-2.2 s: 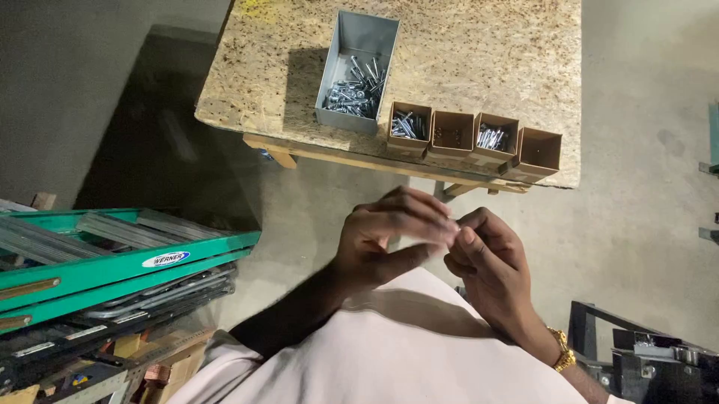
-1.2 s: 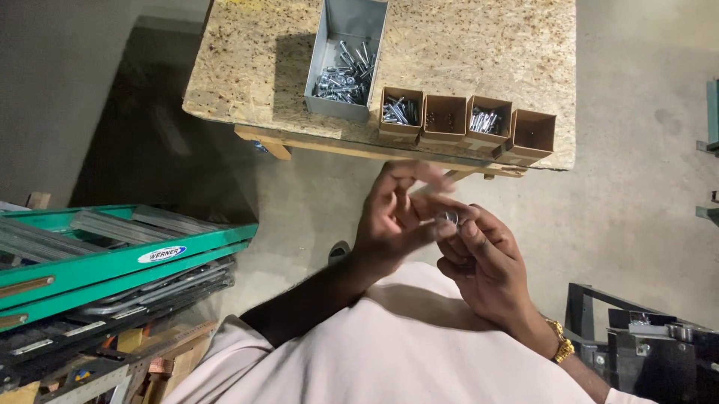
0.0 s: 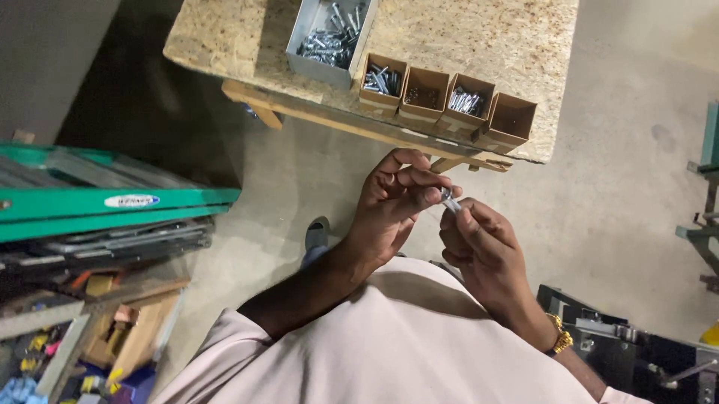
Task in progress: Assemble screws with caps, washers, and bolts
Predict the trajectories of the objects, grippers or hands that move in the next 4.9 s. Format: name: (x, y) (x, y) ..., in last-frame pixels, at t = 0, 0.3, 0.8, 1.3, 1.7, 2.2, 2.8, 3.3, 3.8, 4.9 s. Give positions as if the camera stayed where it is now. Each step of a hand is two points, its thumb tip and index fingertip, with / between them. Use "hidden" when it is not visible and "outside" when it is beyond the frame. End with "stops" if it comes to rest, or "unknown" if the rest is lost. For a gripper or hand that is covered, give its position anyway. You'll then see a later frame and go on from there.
silver bolt with sleeve, washer and nut: (451, 202) (457, 219) (431, 220) (334, 83) hidden hidden hidden hidden hidden hidden
silver bolt: hidden hidden hidden hidden hidden hidden hidden (465, 202) (498, 222) (487, 230)
left hand: (440, 192)/(428, 165) (451, 221)/(440, 181) (437, 236)/(437, 206) (325, 84)/(325, 79) (338, 59)/(340, 50) (396, 87)/(394, 90) (399, 61)/(399, 70) (470, 158)/(475, 159) (470, 112)/(470, 107) (488, 197)/(510, 181)
right hand: (465, 209)/(444, 224) (469, 225)/(450, 239) (441, 229)/(430, 224) (404, 199)/(401, 186) (404, 209)/(394, 205) (427, 200)/(414, 197) (466, 203)/(452, 200) (457, 206)/(439, 218) (502, 235)/(466, 244) (488, 242)/(469, 231)

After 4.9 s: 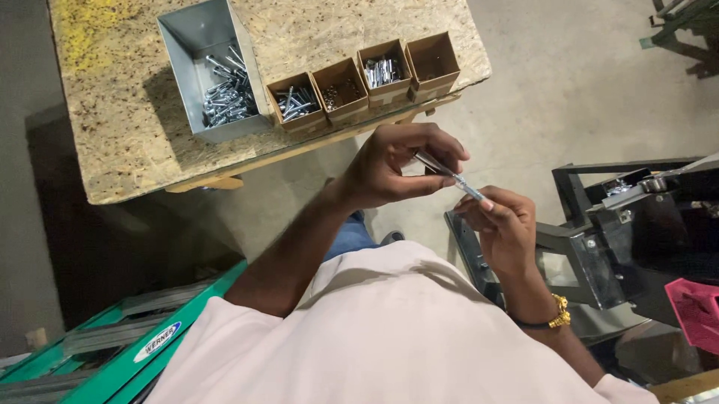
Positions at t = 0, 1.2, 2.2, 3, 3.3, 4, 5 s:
silver bolt: (474, 194) (522, 225) (551, 230) (536, 184) (513, 175) (510, 183) (549, 192)
silver metal sleeve: (435, 166) (523, 227) (551, 232) (538, 188) hidden hidden hidden
flat silver washer: hidden hidden hidden (514, 136) (519, 169) (511, 182) (548, 192)
left hand: (456, 182)/(467, 158) (428, 69)/(432, 75) (431, 77)/(434, 71) (502, 154)/(499, 144) (508, 192)/(510, 177) (492, 222)/(520, 209) (349, 92)/(349, 96)
right hand: (482, 205)/(459, 203) (541, 230)/(525, 234) (566, 237)/(554, 233) (553, 188)/(542, 190) (528, 178)/(518, 190) (525, 180)/(504, 197) (567, 188)/(545, 196)

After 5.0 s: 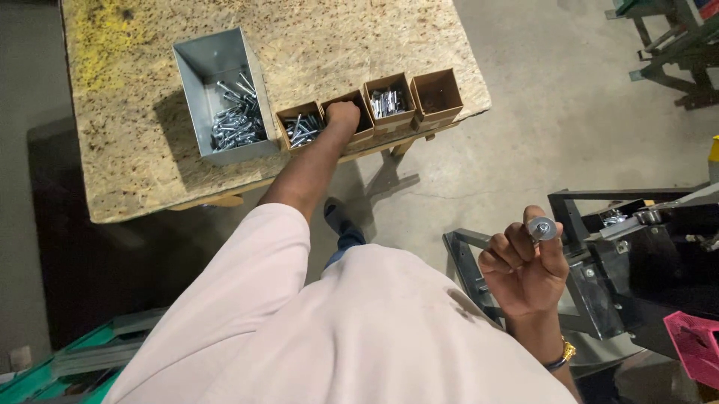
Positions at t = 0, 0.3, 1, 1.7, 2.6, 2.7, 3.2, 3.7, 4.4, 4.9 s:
silver bolt: (543, 229) (522, 224) (431, 250) (345, 324) (364, 324) (375, 314) (393, 309) (391, 318) (379, 328) (378, 326)
silver metal sleeve: hidden hidden (431, 250) (343, 325) (361, 325) (371, 315) (389, 309) (386, 318) (373, 328) (372, 326)
flat silver washer: (541, 229) (523, 223) (416, 249) (325, 328) (345, 327) (355, 318) (371, 310) (366, 320) (355, 332) (354, 329)
small silver nut: hidden hidden (396, 265) (313, 335) (323, 353) (332, 352) (367, 311) (361, 321) hidden hidden
left hand: (349, 117)/(349, 121) (376, 122)/(374, 113) (400, 273)/(398, 258) (307, 337)/(315, 334) (326, 357)/(306, 336) (329, 359)/(313, 344) (350, 375)/(321, 346) (356, 365)/(338, 322) (334, 350)/(340, 358) (325, 353)/(336, 357)
right hand: (560, 227)/(539, 234) (543, 219)/(526, 239) (429, 246)/(430, 245) (332, 335)/(340, 329) (361, 321)/(367, 329) (370, 310)/(370, 313) (388, 306)/(387, 307) (378, 318)/(379, 313) (367, 333)/(374, 325) (371, 334)/(377, 319)

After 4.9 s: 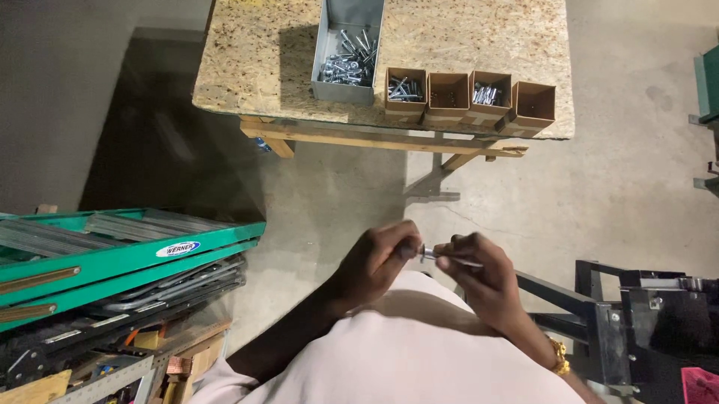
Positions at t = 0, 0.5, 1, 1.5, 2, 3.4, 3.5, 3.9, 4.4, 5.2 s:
silver bolt: (446, 256) (437, 245) (420, 240) (405, 242) (403, 249) (341, 62) (344, 59) hidden hidden hidden
silver metal sleeve: (440, 255) (432, 245) (416, 239) (401, 241) (399, 248) hidden hidden hidden hidden hidden
flat silver washer: (422, 252) (419, 244) (400, 232) (382, 236) (384, 240) hidden hidden hidden hidden hidden
left hand: (413, 243)/(414, 256) (412, 236)/(410, 249) (390, 223)/(393, 240) (376, 228)/(378, 242) (374, 242)/(372, 252) (337, 70)/(334, 63) (334, 65)/(336, 59) (389, 82)/(391, 86) (418, 96)/(419, 89) (495, 113)/(495, 106)
right hand: (438, 260)/(445, 252) (440, 241)/(440, 249) (411, 244)/(418, 241) (396, 248)/(393, 242) (397, 253)/(396, 249) (523, 183)/(522, 181) (525, 183)/(522, 183) (509, 182)/(508, 178) (507, 186)/(504, 186) (536, 225)/(514, 226)

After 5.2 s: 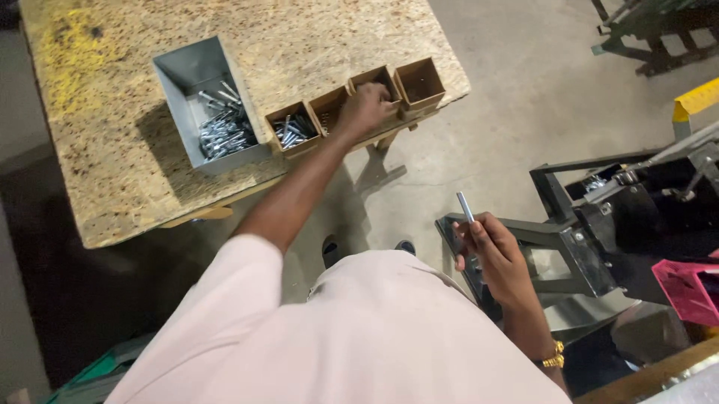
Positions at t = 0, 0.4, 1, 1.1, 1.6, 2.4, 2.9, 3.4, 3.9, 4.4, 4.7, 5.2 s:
silver bolt: (466, 210) (514, 230) (457, 204) (445, 206) (433, 221) (558, 284) (588, 274) (523, 210) (432, 177) (445, 192) (477, 206) (513, 229)
silver metal sleeve: hidden hidden (414, 201) (405, 212) (421, 221) (558, 285) (588, 275) (525, 212) (486, 204) (443, 196) (475, 209) (510, 233)
flat silver washer: hidden hidden hidden hidden hidden hidden hidden hidden (421, 174) (449, 185) (482, 200) (517, 226)
left hand: (393, 106)/(390, 99) (370, 89)/(369, 84) (435, 212)/(435, 205) (428, 219)/(429, 217) (437, 227)/(439, 215) (409, 90)/(412, 88) (408, 95)/(411, 97) (497, 144)/(494, 151) (441, 222)/(429, 198) (400, 210)/(400, 191) (356, 117)/(353, 119) (354, 115)/(357, 114)
right hand: (477, 224)/(460, 232) (521, 245)/(498, 246) (474, 208)/(462, 218) (460, 209)/(450, 220) (442, 217)/(417, 205) (576, 280)/(556, 289) (604, 269)/(580, 281) (541, 210)/(527, 212) (452, 178)/(428, 179) (448, 186)/(443, 196) (481, 201)/(472, 207) (521, 220)/(503, 227)

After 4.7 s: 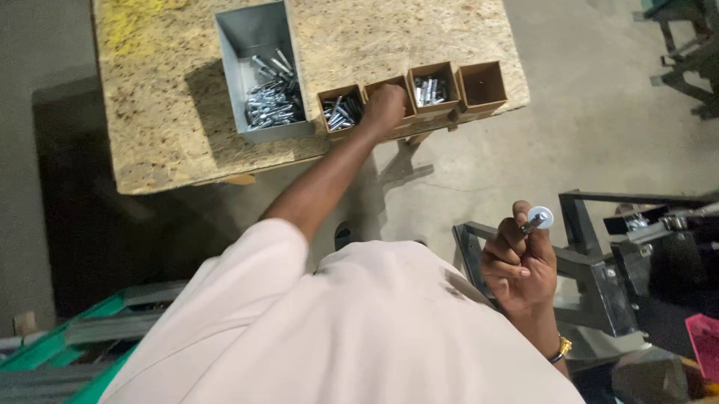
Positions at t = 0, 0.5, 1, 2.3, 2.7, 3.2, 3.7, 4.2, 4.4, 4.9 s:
silver bolt: (534, 222) (564, 253) (548, 234) (457, 203) (455, 203) (451, 198) (424, 206) (410, 202) (401, 200) (396, 202)
silver metal sleeve: (530, 226) (560, 256) (545, 237) (459, 204) (457, 204) (450, 198) (415, 204) (403, 200) (395, 199) (389, 202)
flat silver washer: (540, 218) (570, 250) (553, 230) (447, 203) (444, 201) (440, 193) (396, 200) (385, 199) (381, 196) (374, 203)
small silver nut: hidden hidden hidden (443, 201) (440, 200) (429, 192) (384, 202) hidden hidden hidden
left hand: (404, 106)/(401, 107) (402, 103)/(405, 102) (403, 109)/(402, 101) (434, 218)/(452, 186) (442, 217)/(439, 180) (432, 199)/(426, 194) (386, 188)/(395, 202) (370, 188)/(373, 206) (365, 190)/(375, 203) (362, 186)/(371, 201)
right hand: (539, 218)/(527, 222) (575, 245)/(554, 248) (561, 227)/(543, 232) (478, 188)/(456, 195) (472, 187)/(452, 198) (467, 184)/(450, 195) (423, 209)/(424, 197) (416, 204)/(408, 193) (408, 209)/(403, 196) (401, 208)/(396, 201)

